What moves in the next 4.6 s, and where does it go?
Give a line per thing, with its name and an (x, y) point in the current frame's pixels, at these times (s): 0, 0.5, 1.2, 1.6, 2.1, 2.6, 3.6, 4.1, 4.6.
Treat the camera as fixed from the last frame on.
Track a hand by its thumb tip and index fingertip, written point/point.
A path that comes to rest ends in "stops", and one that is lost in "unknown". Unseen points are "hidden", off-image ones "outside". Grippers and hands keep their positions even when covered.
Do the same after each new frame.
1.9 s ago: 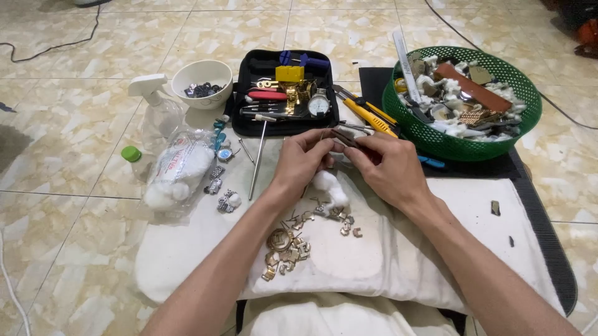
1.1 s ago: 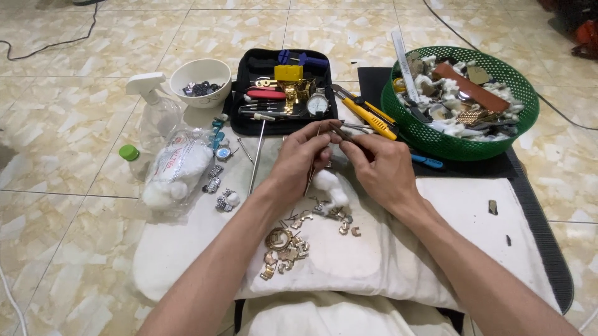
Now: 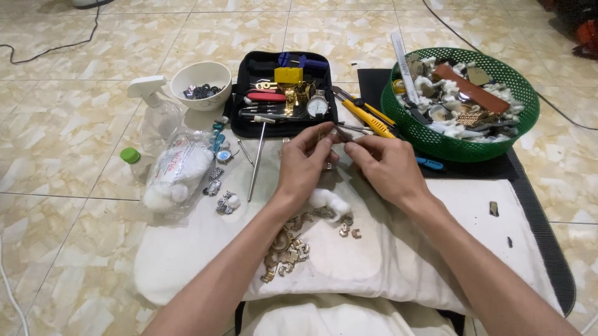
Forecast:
red-handled pliers: (348, 139) (347, 138) (351, 156) (350, 156) (356, 127) (336, 127) (341, 141) stops
metal tweezers: (320, 138) (323, 136) (318, 130) (320, 130) (307, 155) (302, 161) (355, 144) stops
left hand: (329, 139)/(332, 124) (331, 141)/(332, 122) (323, 130)/(327, 121) (324, 133)/(328, 123) (319, 130)/(322, 120) (304, 121)/(308, 113) (324, 169)/(322, 161) stops
right hand: (353, 148)/(348, 150) (351, 146)/(346, 152) (347, 141)/(341, 156) (345, 143)/(336, 155) (354, 132)/(346, 139) (329, 134)/(340, 124) (354, 153)/(357, 150) (360, 152)/(353, 144) (363, 150)/(355, 143)

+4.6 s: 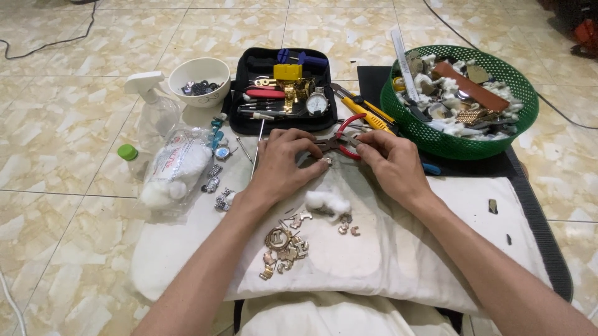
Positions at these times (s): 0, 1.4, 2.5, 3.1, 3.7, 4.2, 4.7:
red-handled pliers: (339, 139) (342, 140) (338, 127) (336, 132) (348, 130) (346, 136) (345, 141)
metal tweezers: (355, 141) (311, 153) (299, 127) (319, 139) (324, 137) (325, 138) hidden
left hand: (323, 165)/(320, 158) (301, 118)/(305, 120) (304, 132)/(301, 127) (322, 147)/(321, 137) (324, 144)/(327, 140) (324, 143)/(330, 140) (325, 145)/(331, 147)
right hand: (362, 148)/(354, 141) (344, 148)/(340, 136) (340, 131)/(335, 119) (336, 138)/(335, 125) (344, 137)/(352, 129) (343, 142)/(345, 130) (342, 146)/(347, 133)

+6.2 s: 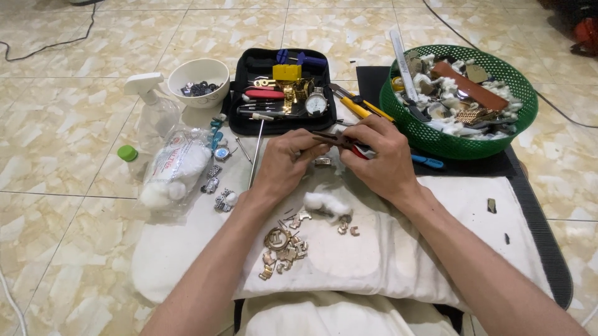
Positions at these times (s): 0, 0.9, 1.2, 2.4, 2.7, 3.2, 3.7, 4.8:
red-handled pliers: (346, 143) (344, 147) (344, 149) (345, 147) (347, 146) (348, 144) (345, 141) (353, 133)
left hand: (327, 147)/(333, 143) (324, 148)/(337, 146) (322, 149)/(336, 144) (326, 149)/(335, 151) (325, 150)/(333, 156) (325, 151)/(330, 158) (324, 146)/(332, 149) (319, 137)/(325, 134)
right hand: (340, 148)/(343, 134) (340, 150)/(342, 140) (340, 151)/(341, 142) (345, 148)/(348, 140) (343, 153)/(350, 145) (344, 151)/(354, 150) (342, 151)/(349, 137) (350, 140)/(362, 128)

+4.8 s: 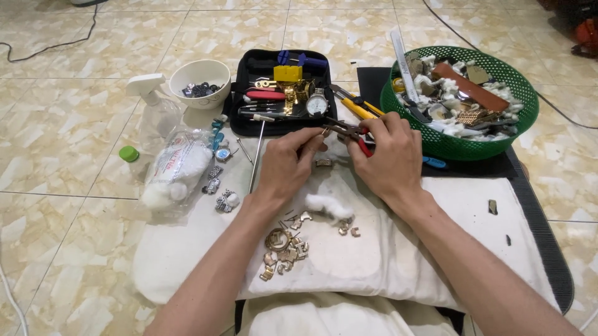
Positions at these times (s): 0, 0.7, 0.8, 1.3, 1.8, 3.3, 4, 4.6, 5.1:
red-handled pliers: (354, 133) (356, 136) (354, 141) (354, 142) (339, 127) (322, 117) stops
metal tweezers: (323, 133) (313, 120) (309, 120) (295, 145) (301, 149) (286, 155) (322, 131) (369, 166) (360, 159)
left hand: (320, 137)/(327, 134) (310, 127)/(317, 121) (302, 124)/(315, 115) (294, 121)/(292, 107) (325, 133)/(315, 113) (276, 113)/(289, 122) (336, 133)/(333, 123) (327, 168)/(324, 161) (325, 169)/(324, 162)
right hand: (351, 140)/(363, 129) (346, 143)/(365, 117) (344, 143)/(359, 114) (354, 155)/(356, 136) (342, 135)/(337, 122) (325, 137)/(334, 119) (336, 153)/(328, 130) (363, 164)/(352, 156) (366, 174)/(350, 153)

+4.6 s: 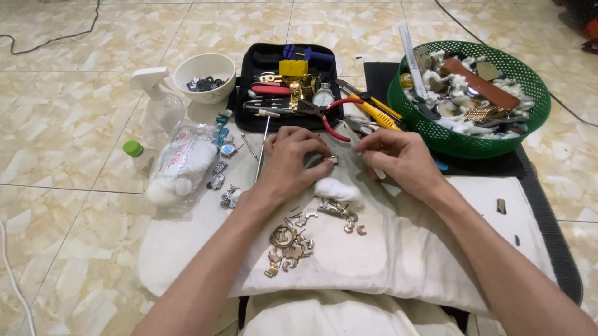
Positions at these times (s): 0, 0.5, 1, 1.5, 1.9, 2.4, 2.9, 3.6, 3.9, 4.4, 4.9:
metal tweezers: (374, 163) (364, 156) (362, 161) (348, 163) (346, 163) (341, 163) (348, 155) (358, 144) (355, 145) stops
right hand: (368, 162)/(357, 153) (371, 172)/(354, 150) (353, 164)/(354, 159) (352, 167)/(351, 163) (351, 166)/(351, 162) (350, 161)/(348, 164) (350, 161)/(346, 165) (365, 146)/(358, 141) (359, 149)/(356, 142) stops

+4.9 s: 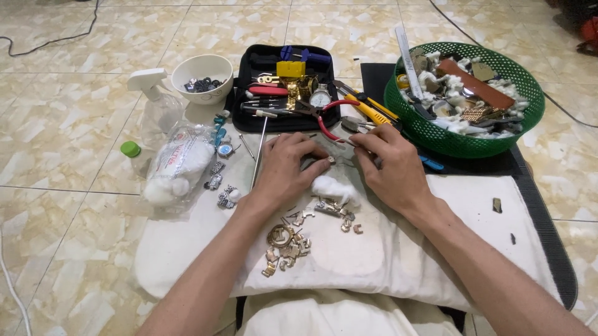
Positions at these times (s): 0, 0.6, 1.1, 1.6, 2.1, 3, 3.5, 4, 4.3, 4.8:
metal tweezers: (351, 143) (355, 156) stops
right hand: (361, 149)/(352, 140) (360, 161)/(355, 155) (359, 158)/(353, 158) (354, 156)/(352, 158) (359, 157)/(348, 160) (358, 155)/(349, 161) (360, 156)/(352, 159) stops

